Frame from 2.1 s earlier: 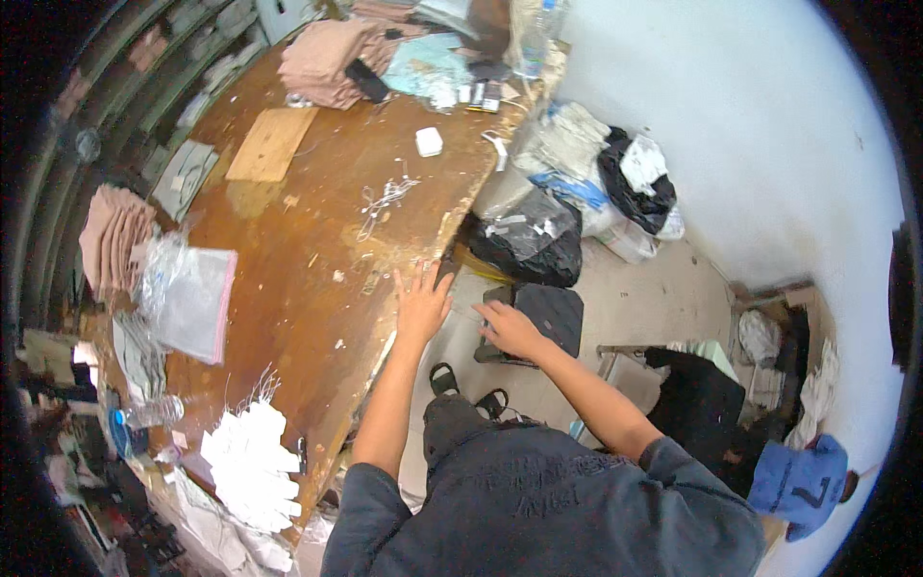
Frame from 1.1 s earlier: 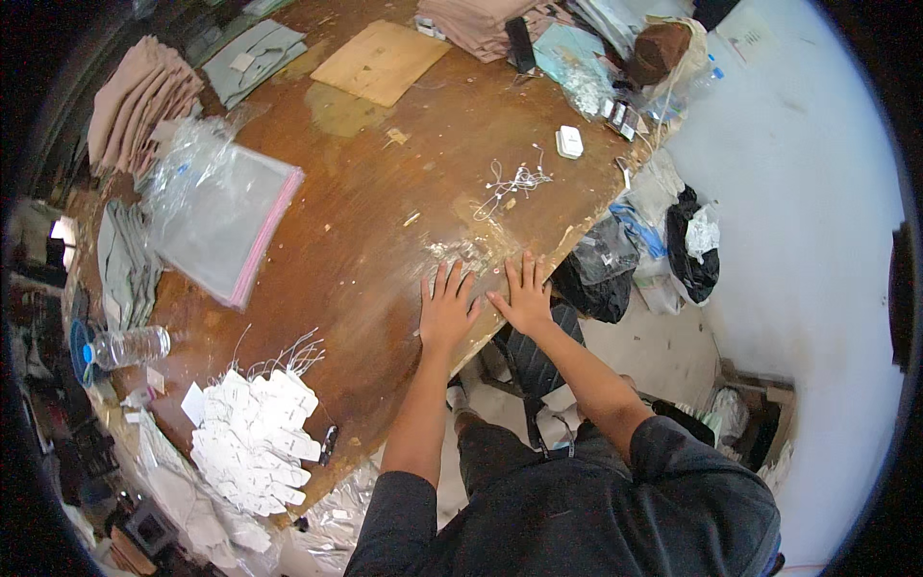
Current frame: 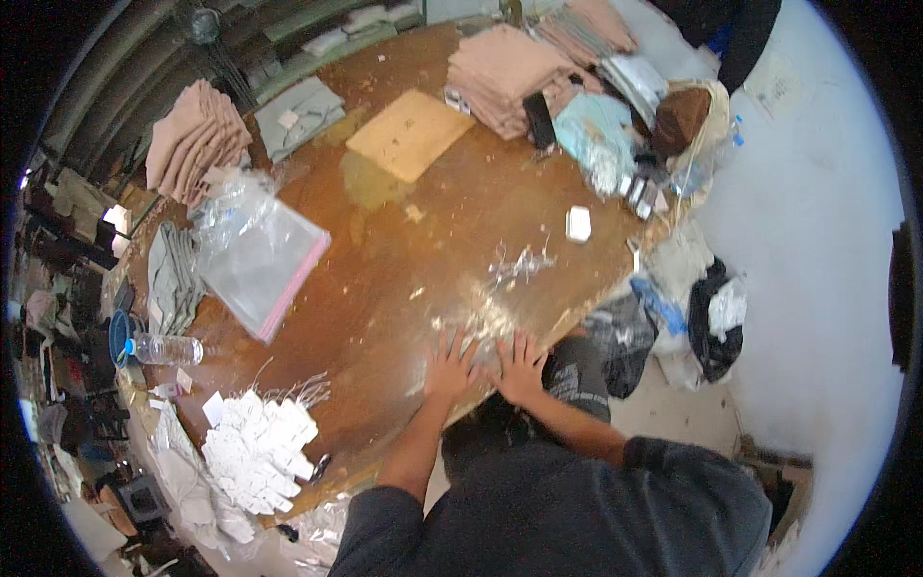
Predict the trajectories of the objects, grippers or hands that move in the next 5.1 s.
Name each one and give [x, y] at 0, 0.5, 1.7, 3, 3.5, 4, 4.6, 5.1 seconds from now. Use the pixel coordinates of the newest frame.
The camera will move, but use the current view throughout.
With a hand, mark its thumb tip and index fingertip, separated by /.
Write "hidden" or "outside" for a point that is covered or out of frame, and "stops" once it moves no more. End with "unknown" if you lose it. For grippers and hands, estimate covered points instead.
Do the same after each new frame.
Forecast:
black smartphone: [539, 121] [539, 121] [532, 103] [541, 125] [541, 125] [530, 105] [536, 100] [532, 95]
left hand: [478, 364]/[474, 335] [496, 330]/[494, 309] [508, 235]/[493, 220] [573, 207]/[565, 205] [528, 228]/[517, 211] [509, 232]/[501, 217] [519, 230]/[509, 218] [519, 226]/[508, 215]
right hand: [486, 372]/[503, 337] [515, 310]/[516, 294] [514, 118]/[549, 89] [570, 216]/[576, 202] [552, 221]/[568, 201] [522, 126]/[542, 116] [527, 110]/[536, 94] [520, 112]/[542, 87]

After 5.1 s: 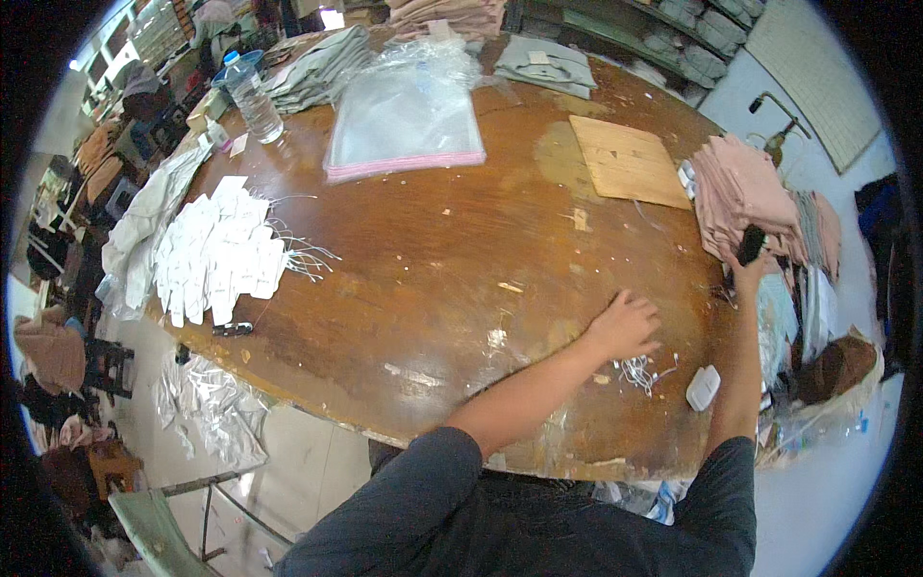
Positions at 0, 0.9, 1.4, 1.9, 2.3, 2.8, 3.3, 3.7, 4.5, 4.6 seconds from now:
stack of white hang tags: [702, 388] [702, 388] [702, 388] [702, 388] [702, 388] [704, 373] [705, 375] [653, 352] [502, 315] [515, 333]
bunch of white tag strings: [637, 374] [600, 376] [611, 378] [615, 393] [615, 393] [633, 402] stops
left hand: [653, 347]/[652, 327] [582, 368]/[592, 355] [586, 360]/[592, 347] [591, 369]/[593, 362] [582, 374]/[595, 354] [581, 375]/[588, 356] [583, 366]/[590, 351] [594, 358]/[608, 323] [512, 301]/[532, 298] [524, 318]/[542, 320]
right hand: [729, 250]/[761, 247] [592, 372]/[614, 354] [601, 378]/[610, 380] [600, 375]/[606, 373] [602, 375]/[609, 371] [689, 371]/[712, 377] [696, 375]/[708, 382] [639, 366]/[667, 349] [560, 341]/[561, 328] [564, 330]/[566, 315]

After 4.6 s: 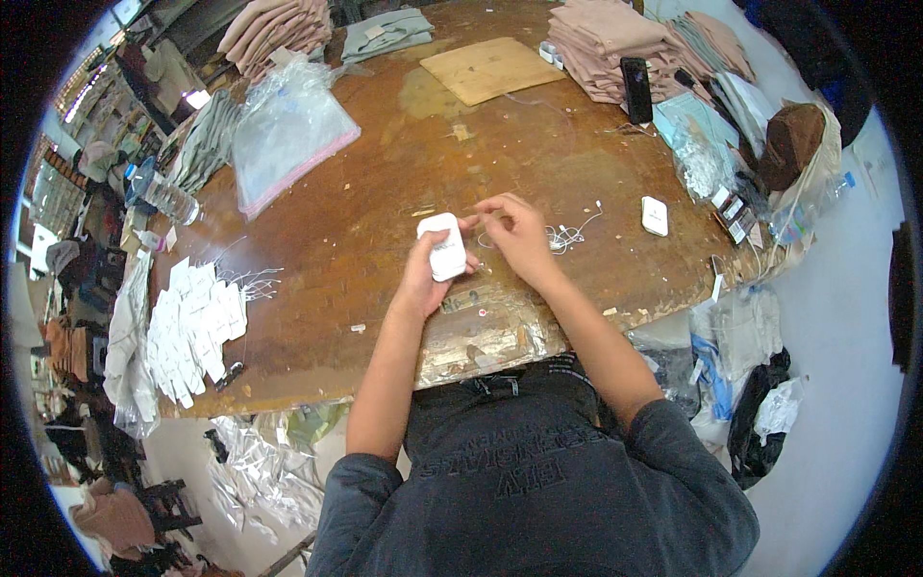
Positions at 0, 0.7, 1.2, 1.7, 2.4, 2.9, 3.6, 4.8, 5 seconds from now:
stack of white hang tags: [443, 247] [439, 244] [455, 246] [457, 240] [473, 244] [485, 263] [415, 238] [459, 252] [448, 245]
white hang tag with string: hidden hidden hidden hidden [473, 211] [497, 237] [409, 223] stops
left hand: [441, 229]/[462, 225] [435, 231]/[455, 217] [467, 237]/[472, 232] [475, 235]/[468, 225] [473, 247]/[478, 227] [489, 266]/[496, 248] [429, 228]/[425, 220] [477, 251]/[482, 243] [449, 230]/[456, 222]
right hand: [486, 223]/[480, 210] [539, 202]/[540, 210] [487, 224]/[483, 221] [484, 226]/[488, 225] [489, 222]/[482, 224] [514, 204]/[519, 217] [492, 246]/[490, 241] [572, 191]/[570, 185] [543, 199]/[542, 191]

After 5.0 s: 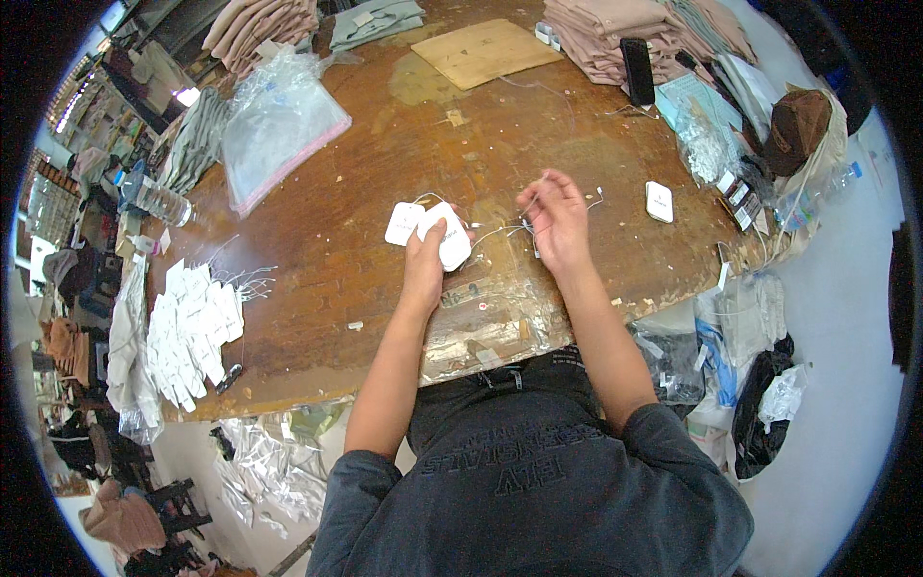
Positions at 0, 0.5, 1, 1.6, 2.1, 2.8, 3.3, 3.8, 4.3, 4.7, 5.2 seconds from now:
stack of white hang tags: [446, 237] [457, 233] [457, 235] [469, 243] [375, 222] [439, 237] [459, 234] [458, 236] [479, 252] [393, 228] [471, 255]
white hang tag with string: hidden hidden hidden [468, 208] [404, 224] stops
white hang tag with string: hidden hidden hidden hidden hidden hidden hidden hidden [467, 213] [453, 225] [406, 225]
left hand: [446, 221]/[453, 211] [471, 229]/[465, 218] [476, 233]/[465, 220] [467, 245]/[479, 222] [388, 216]/[383, 203] [437, 222]/[438, 213] [469, 230]/[463, 221] [473, 236]/[465, 223] [473, 247]/[482, 228] [412, 220]/[408, 211] [468, 260]/[477, 244]
right hand: [543, 186]/[542, 178] [487, 215]/[489, 218] [486, 219]/[489, 217] [489, 217]/[483, 219] [521, 191]/[524, 198] [483, 226]/[480, 219] [487, 217]/[489, 217] [487, 217]/[489, 218] [487, 215]/[483, 221] [561, 174]/[560, 187] [521, 220]/[534, 216]

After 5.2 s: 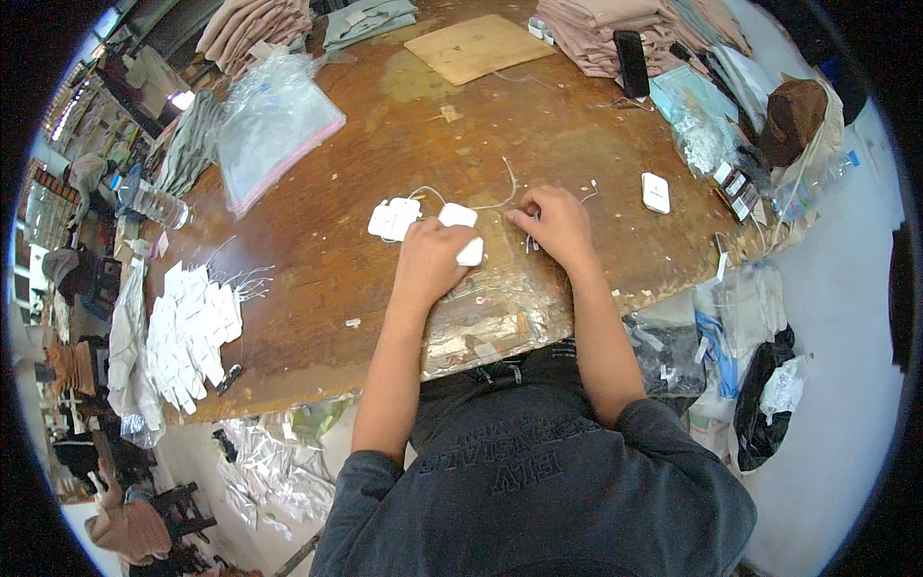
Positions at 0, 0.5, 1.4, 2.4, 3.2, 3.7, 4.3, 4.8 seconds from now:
stack of white hang tags: [467, 250] [452, 237] [432, 232] [377, 227] [449, 229] [456, 231] [451, 233] [475, 246]
left hand: [464, 255]/[473, 238] [473, 232]/[475, 222] [446, 218]/[444, 196] [390, 209]/[383, 198] [454, 218]/[463, 209] [469, 227]/[465, 218] [469, 230]/[462, 219] [471, 241]/[479, 224]
right hand: [517, 214]/[530, 209] [484, 216]/[485, 213] [483, 217]/[481, 204] [482, 217]/[488, 220] [474, 219]/[472, 214] [482, 214]/[484, 214] stops

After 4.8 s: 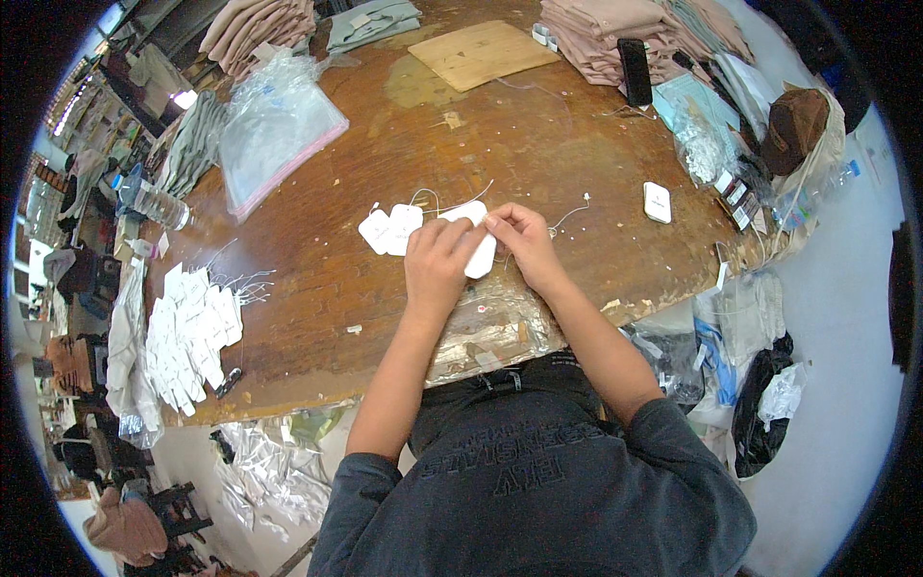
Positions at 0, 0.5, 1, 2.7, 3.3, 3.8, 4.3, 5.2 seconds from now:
stack of white hang tags: [477, 254] [375, 230] [352, 232] [447, 244] [452, 246] [471, 249] [435, 242] [436, 238]
white hang tag with string: [466, 213] [413, 228] [405, 226] [405, 226] [405, 226] [405, 226] [405, 226] hidden
white hang tag with string: hidden hidden hidden hidden [475, 229] [462, 211] [473, 247] [396, 226]
left hand: [474, 249]/[482, 232] [399, 217]/[388, 208] [359, 219]/[354, 211] [467, 241]/[461, 232] [475, 243]/[469, 230] [469, 245]/[477, 229] [463, 241]/[456, 227] [438, 223]/[435, 214]
right hand: [487, 219]/[486, 228] [522, 193]/[521, 208] [499, 248]/[498, 237] [484, 231]/[490, 228] [487, 225]/[489, 224] [489, 217]/[480, 221] [564, 178]/[556, 195] [493, 227]/[488, 218]

